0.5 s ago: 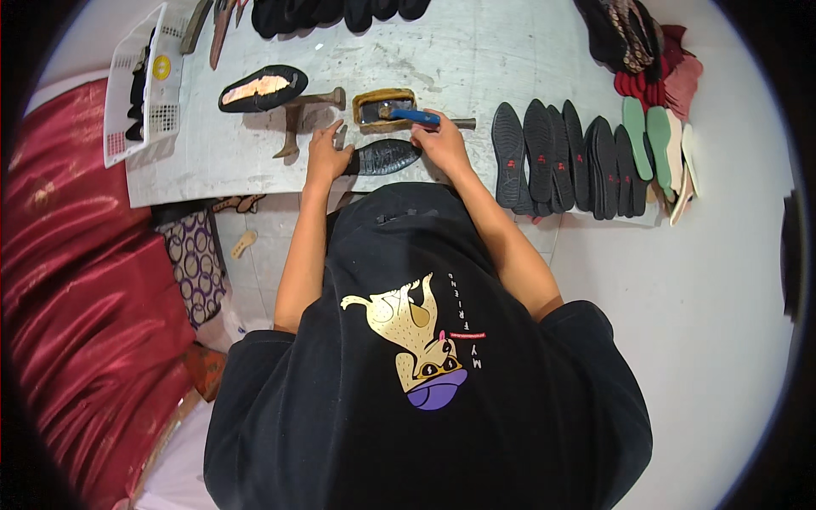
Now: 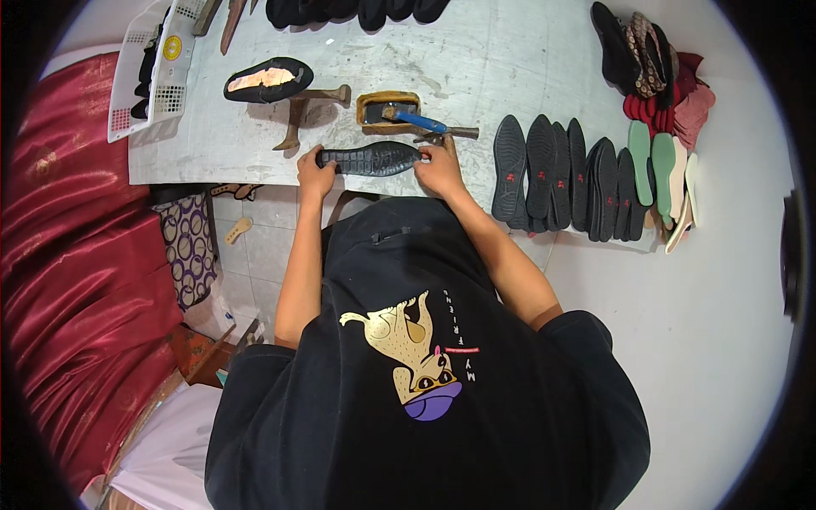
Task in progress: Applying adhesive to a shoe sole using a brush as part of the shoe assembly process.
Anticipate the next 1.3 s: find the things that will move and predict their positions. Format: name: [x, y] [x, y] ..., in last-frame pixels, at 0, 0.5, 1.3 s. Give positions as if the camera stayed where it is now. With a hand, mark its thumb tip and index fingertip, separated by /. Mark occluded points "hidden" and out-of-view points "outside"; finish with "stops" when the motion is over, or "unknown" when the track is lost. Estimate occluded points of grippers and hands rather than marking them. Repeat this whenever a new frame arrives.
black rubber shoe sole: [370, 159] [373, 159] [307, 138]
left hand: [330, 163]/[321, 144] [322, 164]/[327, 151] [255, 159]/[267, 121]
right hand: [417, 162]/[423, 147] [420, 160]/[423, 146] [362, 159]/[372, 128]

